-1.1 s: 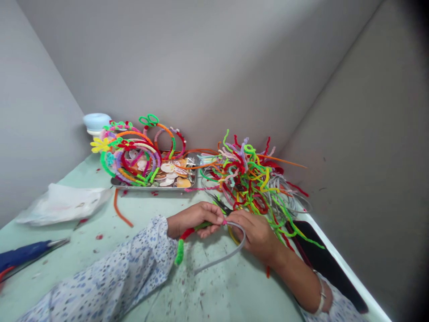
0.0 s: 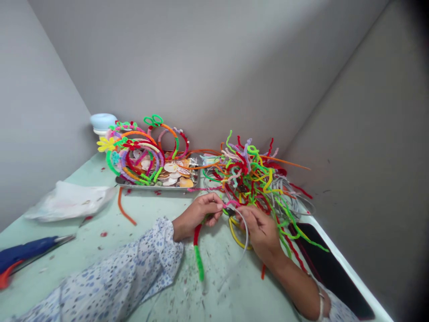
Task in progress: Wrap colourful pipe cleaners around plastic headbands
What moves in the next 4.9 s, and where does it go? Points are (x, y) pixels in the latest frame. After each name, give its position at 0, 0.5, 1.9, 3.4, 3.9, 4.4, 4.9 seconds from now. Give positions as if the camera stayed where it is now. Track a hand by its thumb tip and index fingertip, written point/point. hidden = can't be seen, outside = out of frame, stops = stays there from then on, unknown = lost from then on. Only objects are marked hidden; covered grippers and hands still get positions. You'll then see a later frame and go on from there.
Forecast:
grey headband partly wrapped in green and red: (229, 207) (228, 214) stops
pink pipe cleaner: (231, 207) (237, 207) (248, 203) (245, 199) (241, 197) (238, 189) (238, 189)
left hand: (224, 206)/(221, 208) (230, 214)/(225, 215) (231, 221)/(233, 223) (231, 221)/(230, 224) (227, 220)/(228, 220) (229, 215)/(229, 216) (232, 220)/(231, 222)
right hand: (244, 211)/(236, 212) (235, 213)/(230, 212) (234, 215)/(234, 220) (233, 217)/(231, 210) (263, 204)/(269, 186) (232, 217)/(231, 211) (233, 214)/(232, 218)

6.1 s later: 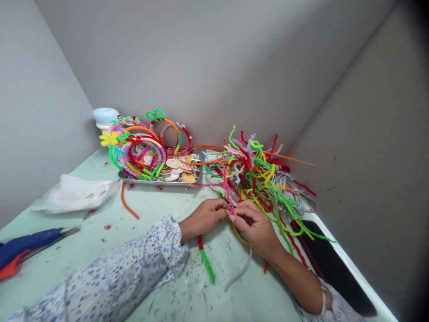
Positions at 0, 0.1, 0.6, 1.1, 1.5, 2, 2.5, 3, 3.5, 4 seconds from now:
pink pipe cleaner: (227, 189) (227, 189) (231, 187) (233, 191) (242, 215) (244, 218) (241, 248) stops
left hand: (230, 214)/(230, 215) (229, 213)/(230, 214) (232, 205)/(225, 214) (233, 208)/(229, 214) (235, 211)/(229, 215) (234, 211)/(229, 216) (232, 213)/(230, 217) stops

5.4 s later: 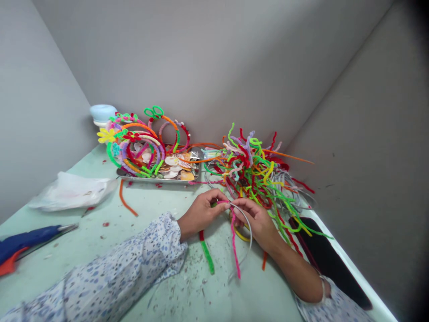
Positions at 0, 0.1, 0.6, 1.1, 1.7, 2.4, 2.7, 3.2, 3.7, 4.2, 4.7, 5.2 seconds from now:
pink pipe cleaner: (234, 240) (232, 240) (239, 237) (244, 238) (230, 211) (230, 213) (229, 206) (234, 204) (232, 203) (239, 201) (240, 200) (242, 198)
left hand: (230, 205)/(229, 205) (230, 205)/(229, 205) (229, 205)/(229, 204) (231, 207)/(229, 209) (232, 208)/(227, 211) (232, 212)/(226, 213) (231, 207)/(227, 208) (228, 200)/(223, 202) (230, 204)/(225, 205) (235, 211)/(229, 212) (233, 209)/(231, 211) (233, 210)/(233, 215)
right hand: (234, 208)/(232, 207) (233, 210)/(231, 207) (231, 210)/(230, 208) (233, 211)/(231, 208) (236, 214)/(230, 211) (240, 216)/(230, 213) (238, 212)/(231, 207) (245, 205)/(240, 208) (237, 200)/(229, 207) (236, 203)/(234, 210) (237, 205)/(233, 210) (235, 208)/(233, 214)

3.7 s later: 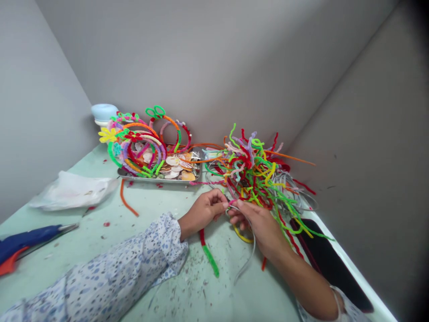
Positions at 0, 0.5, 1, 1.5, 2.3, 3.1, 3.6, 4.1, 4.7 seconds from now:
pink pipe cleaner: (233, 203) (240, 201) (241, 201) (244, 199) (244, 187) (247, 192) (245, 192) (247, 197) (244, 203)
left hand: (230, 204)/(226, 206) (236, 211)/(230, 213) (234, 210)/(232, 211) (234, 211)/(234, 215) (232, 210)/(231, 214) (232, 211)/(232, 214) (232, 211)/(231, 214) (229, 211)/(230, 215) (228, 212)/(229, 216)
right hand: (238, 201)/(230, 207) (237, 203)/(235, 211) (238, 206)/(234, 210) (236, 208)/(234, 215) (234, 210)/(232, 214) (234, 211)/(231, 210) stops

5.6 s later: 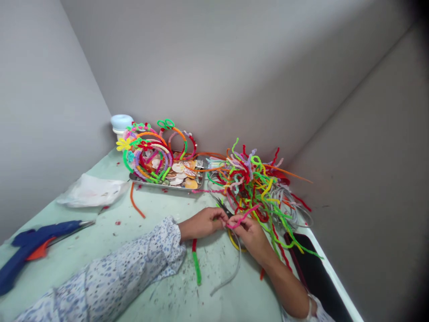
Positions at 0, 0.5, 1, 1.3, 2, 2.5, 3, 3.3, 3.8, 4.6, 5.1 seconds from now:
pink pipe cleaner: (242, 219) (247, 220) (250, 231) (250, 238) (223, 258) (225, 256) (227, 254) (233, 255) (234, 251) (241, 249) (227, 222)
left hand: (228, 225)/(228, 226) (225, 223)/(227, 223) (228, 226)/(226, 225) (227, 225)/(226, 223) (224, 224)/(226, 219) (224, 224)/(227, 220) (225, 223)/(226, 219) (226, 224)/(227, 219) (225, 219)/(224, 216) (227, 216)/(224, 216) (227, 220)/(223, 219)
right hand: (231, 223)/(229, 227) (229, 222)/(230, 226) (229, 223)/(228, 230) (228, 224)/(229, 233) (228, 225)/(227, 229) (229, 228)/(228, 230) (229, 228)/(228, 229) (231, 227)/(230, 230) (232, 220)/(227, 217) (228, 221)/(225, 218) (232, 225)/(226, 224)

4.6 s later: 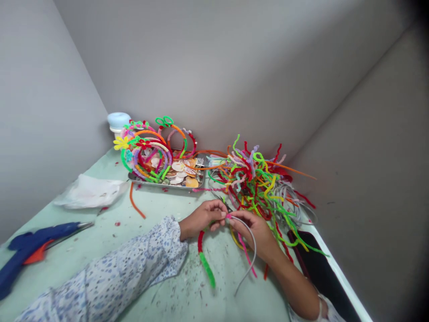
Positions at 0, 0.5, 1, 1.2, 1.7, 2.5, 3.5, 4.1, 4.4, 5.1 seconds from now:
grey headband partly wrapped in green and red: (230, 217) (231, 220) (231, 224) (231, 226) (228, 232) (229, 216) (229, 217) (232, 222) stops
pink pipe cleaner: (245, 249) (229, 220) (229, 222) (228, 224) (226, 230) (231, 213) (239, 209) (243, 208) stops
left hand: (230, 215)/(226, 215) (230, 218)/(226, 218) (229, 221)/(227, 220) (228, 224)/(227, 223) (225, 229)/(226, 230) (226, 213)/(225, 213) (232, 220)/(228, 218) (233, 221)/(232, 224) (233, 222)/(233, 224) (234, 223)/(234, 227)
right hand: (232, 220)/(228, 217) (235, 224)/(228, 222) (236, 227)/(229, 223) (237, 228)/(229, 225) (237, 236)/(228, 231) (243, 218)/(237, 211) (238, 214)/(234, 216) (238, 214)/(235, 218) (238, 215)/(238, 223) (240, 215)/(240, 220)

